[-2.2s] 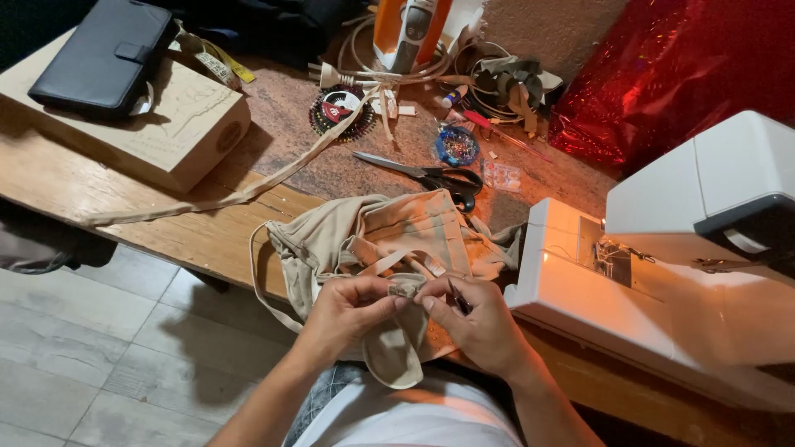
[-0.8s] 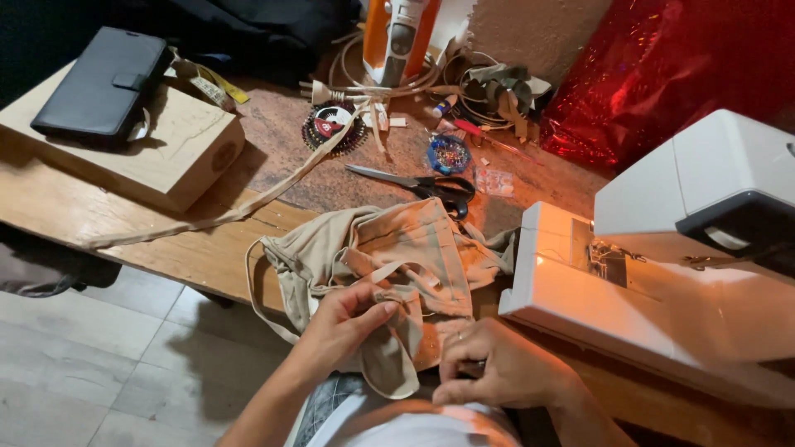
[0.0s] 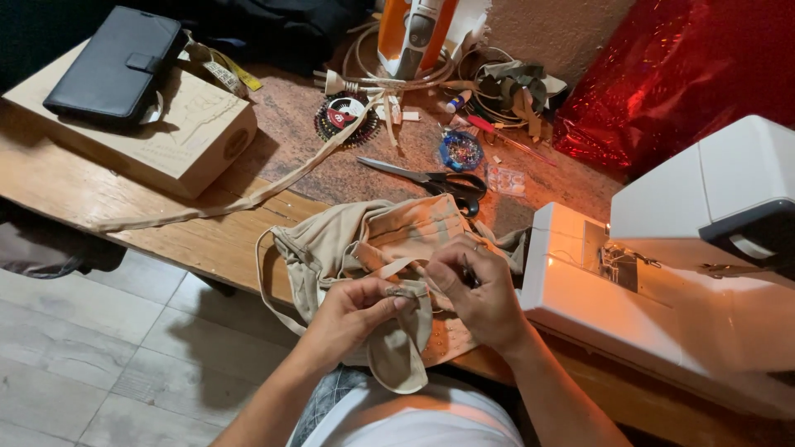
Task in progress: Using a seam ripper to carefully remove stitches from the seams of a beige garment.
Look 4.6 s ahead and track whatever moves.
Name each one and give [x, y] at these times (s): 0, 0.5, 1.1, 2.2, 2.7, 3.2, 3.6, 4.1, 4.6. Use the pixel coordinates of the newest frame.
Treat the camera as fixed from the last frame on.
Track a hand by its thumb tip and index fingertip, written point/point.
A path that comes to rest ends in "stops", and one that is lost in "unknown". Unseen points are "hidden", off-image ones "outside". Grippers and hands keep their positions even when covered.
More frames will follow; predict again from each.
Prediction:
small black thread snips (seam ripper): [468, 276] [439, 296] [457, 259] [451, 275] [450, 274] [441, 303] stops
left hand: [406, 301]/[401, 312] [406, 304]/[410, 305] [403, 302]/[405, 295] [387, 289]/[393, 287] [387, 293]/[396, 288] [394, 293]/[403, 292] [395, 293]/[407, 298] [396, 294]/[409, 296] [399, 294]/[408, 306]
right hand: [431, 267]/[432, 277] [402, 300]/[409, 279] [417, 277]/[437, 260] [414, 287]/[423, 278] [412, 282]/[426, 274] [402, 298]/[424, 287] [410, 292]/[429, 287] [408, 298]/[428, 288] [410, 293]/[435, 289]

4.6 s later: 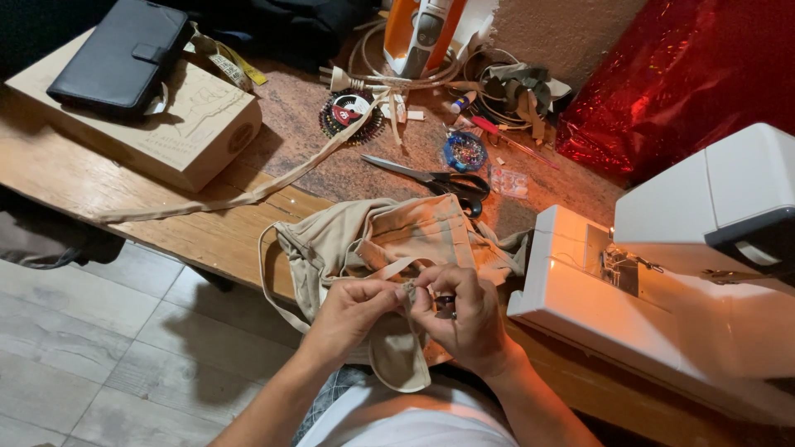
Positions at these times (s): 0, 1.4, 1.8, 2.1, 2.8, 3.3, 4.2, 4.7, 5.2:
small black thread snips (seam ripper): [445, 303] [453, 306] [470, 310] [460, 300] [483, 299] [508, 336] [506, 351] [530, 346] [499, 371]
left hand: [404, 292]/[412, 304] [403, 295]/[407, 293] [401, 295]/[406, 293] [403, 295]/[408, 293] [389, 298]/[393, 293] [441, 365]/[422, 367] [456, 364]/[460, 358] [450, 357]/[446, 349] [447, 357]/[446, 347]
right hand: [415, 291]/[441, 287] [423, 297]/[446, 294] [425, 306]/[455, 299] [425, 290]/[443, 284] [439, 303]/[433, 277] [464, 331]/[454, 329] [479, 357]/[474, 365] [483, 356]/[480, 335] [461, 358]/[457, 350]

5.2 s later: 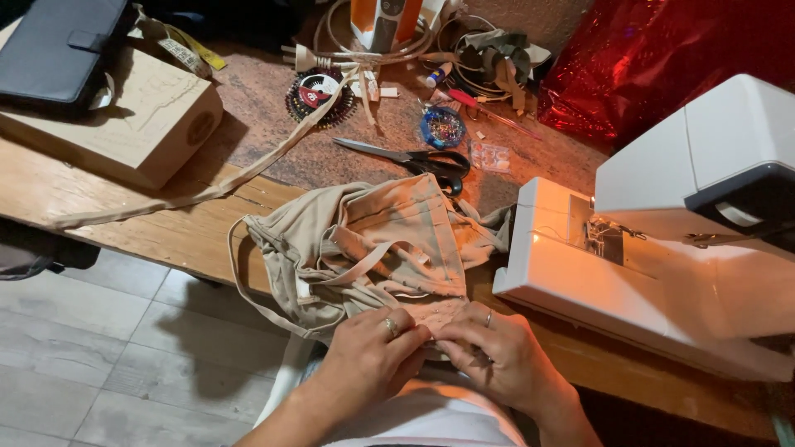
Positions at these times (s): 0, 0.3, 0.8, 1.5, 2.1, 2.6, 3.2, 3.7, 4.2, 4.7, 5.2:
small black thread snips (seam ripper): [481, 354] [470, 357] [466, 317] [451, 334] [437, 326] [450, 331] [440, 328] [441, 321] [464, 328] [443, 313] [453, 309]
left hand: [428, 343]/[426, 333] [424, 357]/[423, 348] [408, 328]/[414, 325] [398, 319]/[399, 312] [401, 314]/[393, 309] [399, 312]/[402, 309] [397, 318]/[400, 315] [394, 316]/[398, 311] [385, 298]/[387, 293] [393, 313]/[396, 294] [386, 302]/[389, 300]
right hand: [442, 343]/[437, 335] [465, 359]/[449, 357] [438, 326]/[434, 332] [407, 337]/[406, 311] [401, 326]/[399, 315] [418, 326]/[414, 325] [409, 327]/[405, 335] [416, 319]/[412, 320] [444, 321]/[436, 327] [405, 307]/[399, 288] [419, 298]/[418, 294]

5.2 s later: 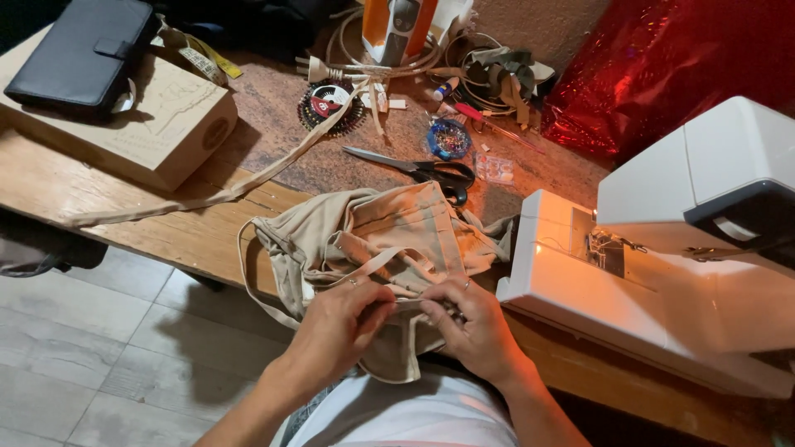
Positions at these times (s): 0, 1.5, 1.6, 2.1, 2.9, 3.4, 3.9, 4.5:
small black thread snips (seam ripper): [456, 315] [448, 320] [448, 320] [462, 297] [446, 321] [465, 308] [462, 311] [458, 316]
left hand: [391, 307]/[394, 306] [406, 306]/[406, 307] [404, 308]/[407, 308] [404, 314]/[412, 313] [406, 314]/[411, 311] [405, 321]/[411, 305] [400, 310]/[392, 320] [406, 308]/[409, 313]
right hand: [423, 304]/[422, 300] [415, 306]/[416, 298] [416, 308]/[415, 305] [430, 307]/[429, 315] [422, 314]/[418, 307] [433, 312]/[428, 317] [434, 329]/[426, 314] [421, 314]/[418, 299]

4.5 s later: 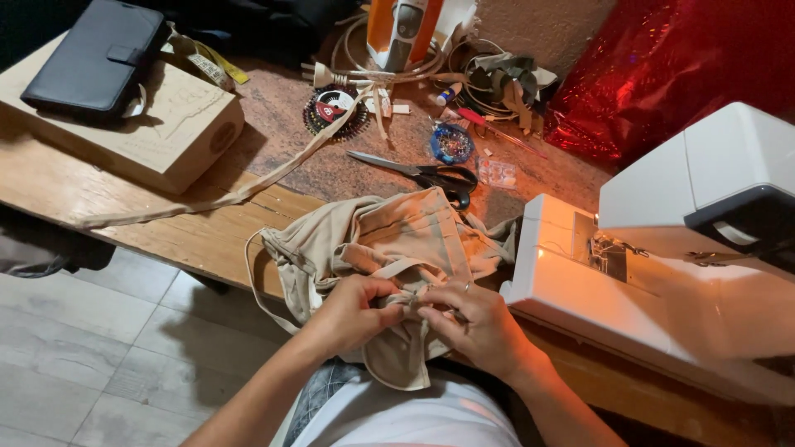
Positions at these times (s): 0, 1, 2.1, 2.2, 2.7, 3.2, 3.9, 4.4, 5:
small black thread snips (seam ripper): [458, 317] hidden [462, 303] [462, 303] [483, 308] [430, 420] [436, 372] [435, 349] [435, 348]
left hand: [408, 309]/[410, 314] [399, 311]/[393, 317] [399, 319]/[405, 289] [416, 319]/[421, 296] [397, 301]/[404, 299] [403, 299]/[409, 301] stops
right hand: [422, 315]/[419, 300] [433, 330]/[419, 320] [423, 305]/[419, 297] [425, 306]/[417, 298] [464, 298]/[455, 274] [421, 393]/[381, 422] [425, 330]/[395, 362] [428, 312]/[410, 331] [424, 310]/[411, 330]

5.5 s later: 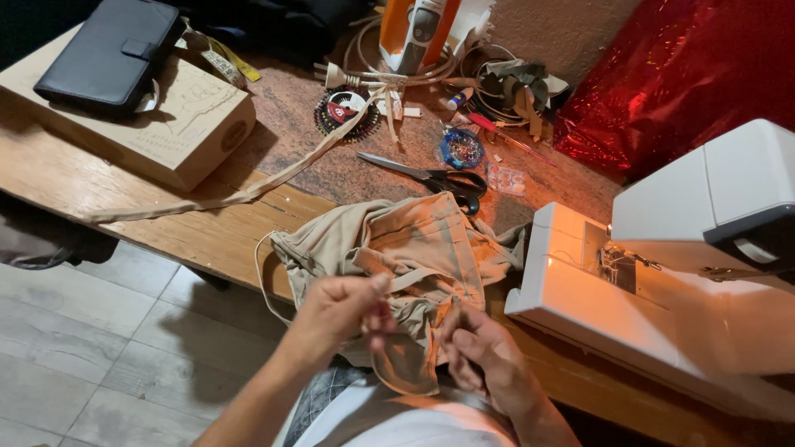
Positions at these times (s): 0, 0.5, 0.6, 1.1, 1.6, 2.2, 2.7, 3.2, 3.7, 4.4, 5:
beige garment: [390, 272] [390, 271] [390, 273] [397, 288] [399, 287] [397, 287] [412, 290] [411, 296] [410, 289] [423, 296] [429, 297]
small black thread snips (seam ripper): [472, 360] [481, 325] [486, 324] [515, 326] [520, 336] [496, 338] [541, 336] [501, 345] [461, 354] [517, 341] [568, 337]
left hand: [383, 283]/[373, 328] [404, 320]/[410, 315] [417, 320]/[418, 316] [417, 303]/[370, 311] [391, 291]/[338, 296] [328, 242]/[328, 242] [389, 266]/[401, 277] [445, 250]/[381, 271] [407, 235]/[394, 257] [413, 201]/[403, 240] [423, 304]/[432, 304]
right hand: [456, 334]/[444, 340] [447, 319]/[441, 317] [456, 329]/[451, 324] [486, 328]/[497, 347] [489, 335]/[488, 351] [460, 330]/[464, 318] [479, 325]/[488, 295] [452, 306]/[481, 337] [426, 343]/[464, 365] [487, 336]/[492, 337] [529, 320]/[530, 321]

